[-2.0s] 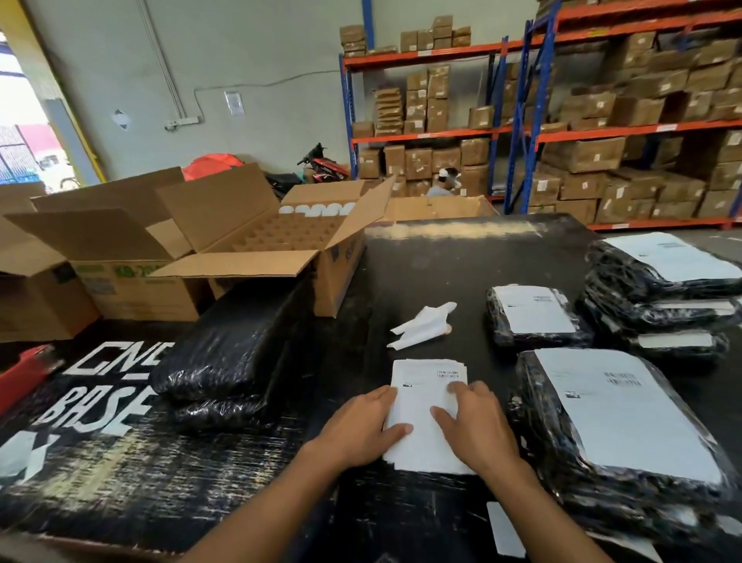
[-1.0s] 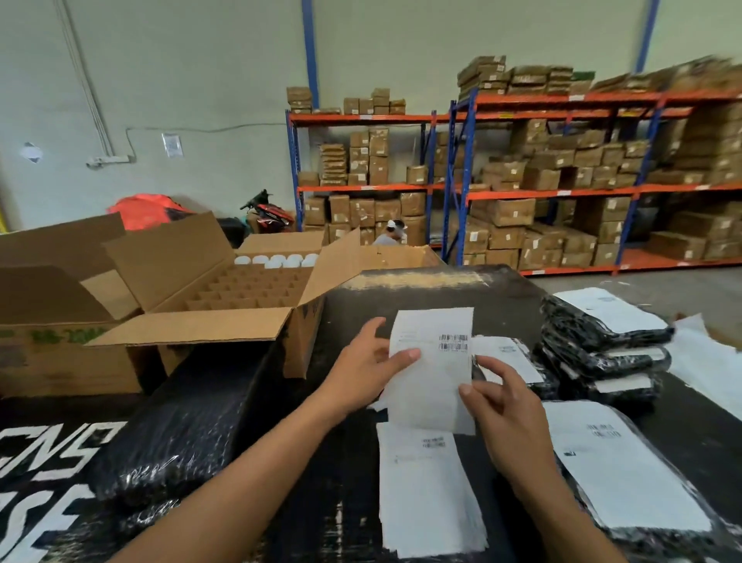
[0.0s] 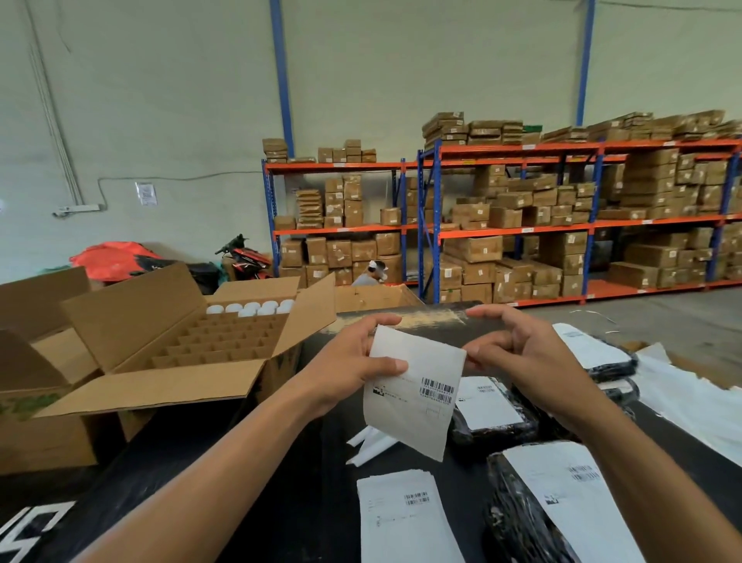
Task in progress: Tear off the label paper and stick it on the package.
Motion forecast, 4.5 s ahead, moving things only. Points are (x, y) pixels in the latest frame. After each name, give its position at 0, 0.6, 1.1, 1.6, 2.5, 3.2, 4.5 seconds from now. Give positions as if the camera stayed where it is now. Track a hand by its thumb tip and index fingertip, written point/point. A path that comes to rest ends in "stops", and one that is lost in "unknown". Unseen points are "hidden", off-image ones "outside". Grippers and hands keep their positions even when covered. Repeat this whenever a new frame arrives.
white barcode shipping label: (414, 390) (433, 397) (450, 438) (454, 433) (459, 441) (439, 419) (463, 377)
white label backing paper: hidden hidden (454, 440) (457, 435) (462, 444) (431, 411) (323, 394)
left hand: (406, 363)/(404, 318) (416, 346)/(391, 299) (433, 360)/(428, 318) (439, 360)/(426, 301) (437, 360)/(421, 308) (405, 344)/(392, 317) (294, 353)/(277, 336)
right hand: (466, 347)/(462, 315) (452, 352)/(463, 322) (442, 357)/(454, 325) (432, 352)/(453, 319) (439, 361)/(458, 332) (437, 356)/(450, 335) (450, 347)/(455, 326)

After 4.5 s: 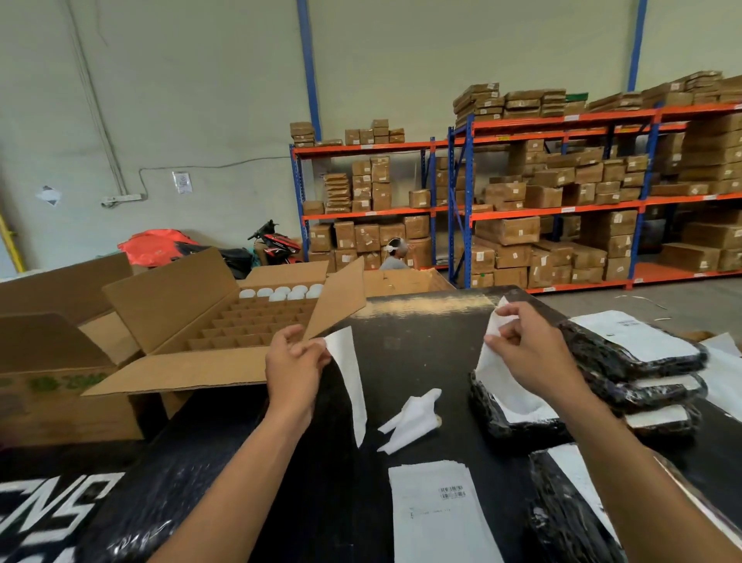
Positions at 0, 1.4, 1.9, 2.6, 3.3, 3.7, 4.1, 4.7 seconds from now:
white barcode shipping label: (501, 369) (453, 347) (524, 327) (516, 376) (512, 386) (512, 389) (513, 393) (509, 398)
white label backing paper: (350, 381) (425, 409) stops
left hand: (320, 341)/(303, 323) (424, 305)/(412, 290) (489, 319)/(469, 301) (488, 368)/(467, 345) (485, 381)/(466, 359) (489, 387)/(467, 362) (493, 389)/(472, 361) (497, 375)/(460, 360)
right hand: (486, 336)/(492, 314) (448, 339)/(453, 314) (549, 308)/(549, 295) (535, 361)/(532, 351) (531, 373)/(527, 363) (531, 380)/(526, 367) (533, 380)/(526, 367) (507, 375)/(499, 365)

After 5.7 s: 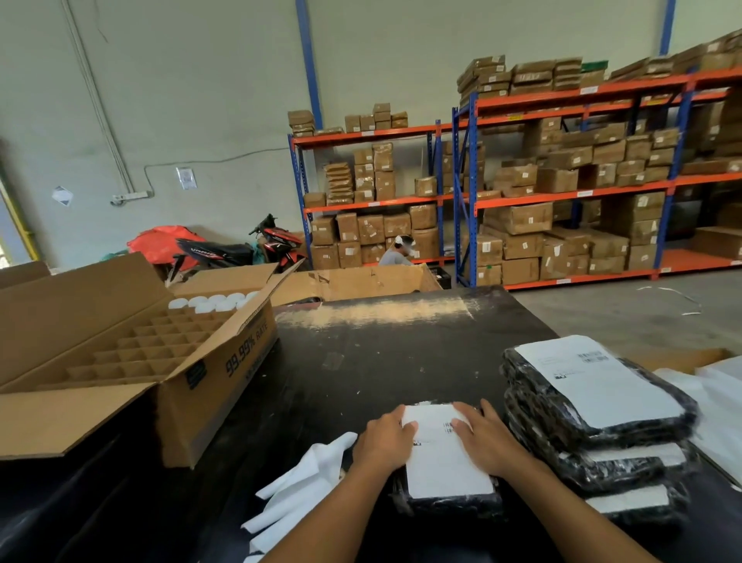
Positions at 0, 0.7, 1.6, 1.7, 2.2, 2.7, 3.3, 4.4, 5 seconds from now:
white barcode shipping label: (442, 449) (440, 445) (442, 447) (442, 447) (442, 447) (442, 447) (443, 446) outside outside
black plastic-wrapped package: (445, 461) (445, 461) (445, 461) (445, 461) (445, 461) (445, 461) (447, 457) outside outside
left hand: (413, 419)/(403, 401) (421, 461)/(405, 427) (414, 496)/(410, 443) (423, 491)/(414, 440) (427, 469)/(413, 433) (437, 423)/(411, 398) (429, 451)/(412, 420) outside/(420, 483) outside
right hand: (454, 416)/(455, 395) (453, 442)/(464, 411) (469, 480)/(468, 432) (464, 477)/(465, 431) (449, 456)/(462, 416) (442, 421)/(462, 399) (447, 436)/(474, 406) outside/(532, 445) outside

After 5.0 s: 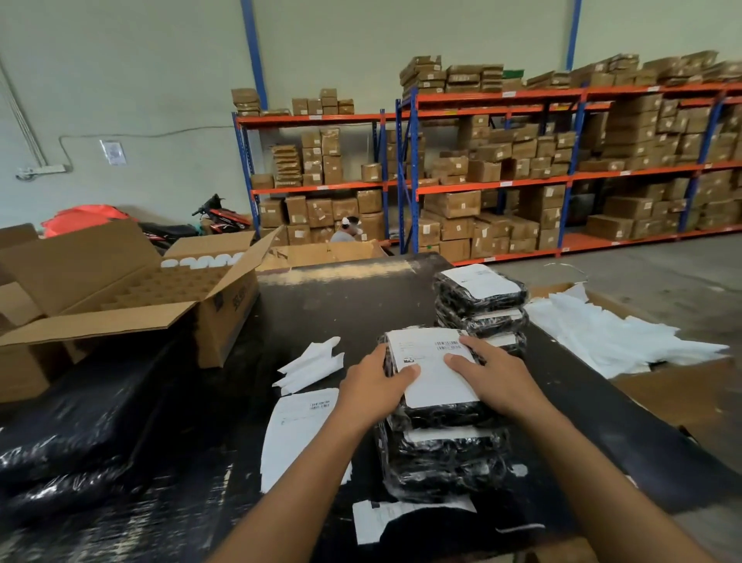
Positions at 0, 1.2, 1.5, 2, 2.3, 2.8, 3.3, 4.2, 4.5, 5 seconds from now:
white barcode shipping label: (432, 366) (365, 352) stops
black plastic-wrapped package: (437, 377) (360, 363) stops
white barcode shipping label: (300, 439) (300, 439) (327, 444) (313, 357) (308, 319) (307, 302) (331, 323) (347, 352) (332, 304) (285, 286)
white label backing paper: hidden hidden hidden hidden hidden hidden hidden (333, 350) (330, 329) (302, 308)
left hand: (419, 364)/(410, 346) (279, 443)/(281, 418) (279, 446)/(278, 425) (263, 335)/(259, 325) (257, 298)/(259, 275) (262, 278)/(261, 247) (273, 264)/(252, 226) (288, 280)/(284, 243) (254, 256)/(248, 233) (195, 262)/(186, 242)
right hand: (445, 351)/(457, 331) (313, 429)/(333, 434) (335, 416)/(336, 435) (304, 353)/(295, 350) (296, 323)/(292, 312) (305, 261)/(296, 238) (303, 269)/(313, 246) (298, 282)/(307, 257) (311, 280)/(325, 260) (276, 284)/(297, 263)

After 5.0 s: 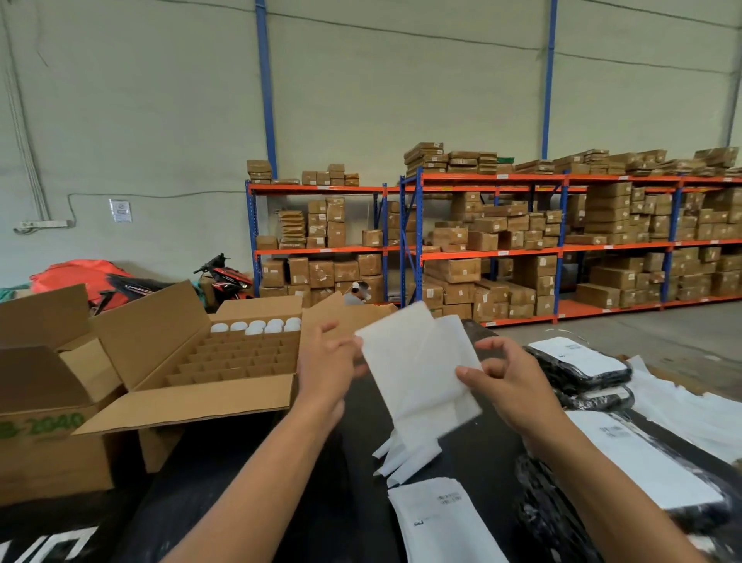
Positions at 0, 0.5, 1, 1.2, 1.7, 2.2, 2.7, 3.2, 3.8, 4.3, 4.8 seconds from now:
white barcode shipping label: (406, 362) (304, 367) (257, 405) (248, 407) (432, 352) (567, 303) (598, 301) (586, 337) (583, 346) (579, 349) (577, 357)
white label backing paper: (446, 389) (473, 354) (427, 439) (407, 434) stops
left hand: (358, 340)/(337, 317) (251, 359)/(228, 348) (215, 356)/(195, 341) (218, 355)/(200, 339) (401, 311)/(390, 301) (524, 272)/(498, 264) (580, 306)/(555, 290) (576, 346)/(540, 313) (571, 354)/(544, 323) (564, 360)/(541, 332) (569, 362)/(536, 332)
right hand: (457, 367)/(472, 344) (492, 347)/(500, 331) (426, 406)/(427, 404) (420, 404)/(432, 391) (414, 345)/(422, 324) (585, 283)/(580, 278) (617, 293)/(619, 287) (603, 338)/(597, 329) (595, 346)/(592, 338) (589, 348)/(591, 340) (586, 355)/(585, 340)

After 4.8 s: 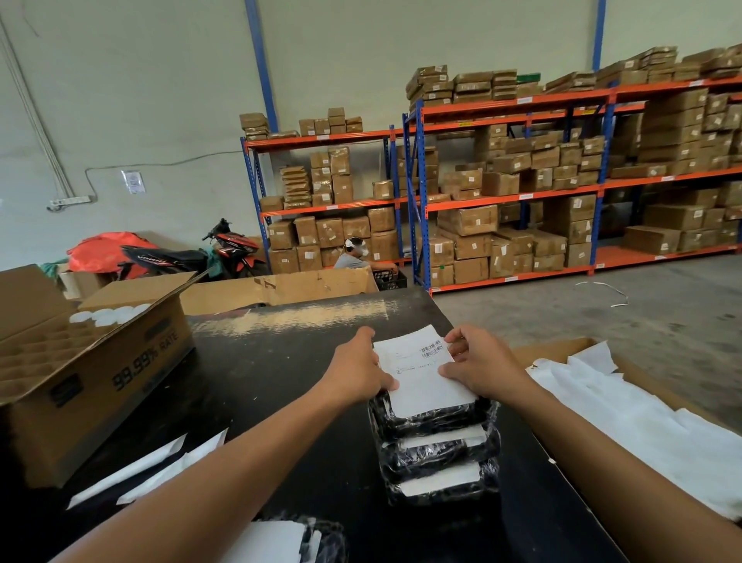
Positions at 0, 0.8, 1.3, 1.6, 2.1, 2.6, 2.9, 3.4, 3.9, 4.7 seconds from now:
white barcode shipping label: (423, 371) (425, 377) (423, 376) (423, 375) (422, 375) (423, 375) (423, 376) (423, 376) (423, 375) (455, 392)
black plastic-wrapped package: (431, 398) (431, 398) (431, 398) (431, 398) (431, 398) (431, 398) (431, 398) (431, 398) (428, 387) (456, 401)
left hand: (397, 383)/(374, 330) (404, 368)/(384, 341) (403, 357)/(379, 335) (383, 354)/(359, 350) (393, 369)/(377, 349) (409, 388)/(385, 355) (409, 407)/(386, 359) (410, 408)/(391, 363) (414, 391)/(396, 355) (446, 432)/(416, 350)
right hand: (436, 368)/(443, 343) (424, 348)/(427, 323) (416, 343)/(424, 321) (424, 348)/(431, 333) (442, 359)/(434, 342) (439, 369)/(439, 346) (460, 388)/(453, 361) (455, 393)/(447, 361) (437, 366)/(447, 334) (475, 402)/(499, 349)

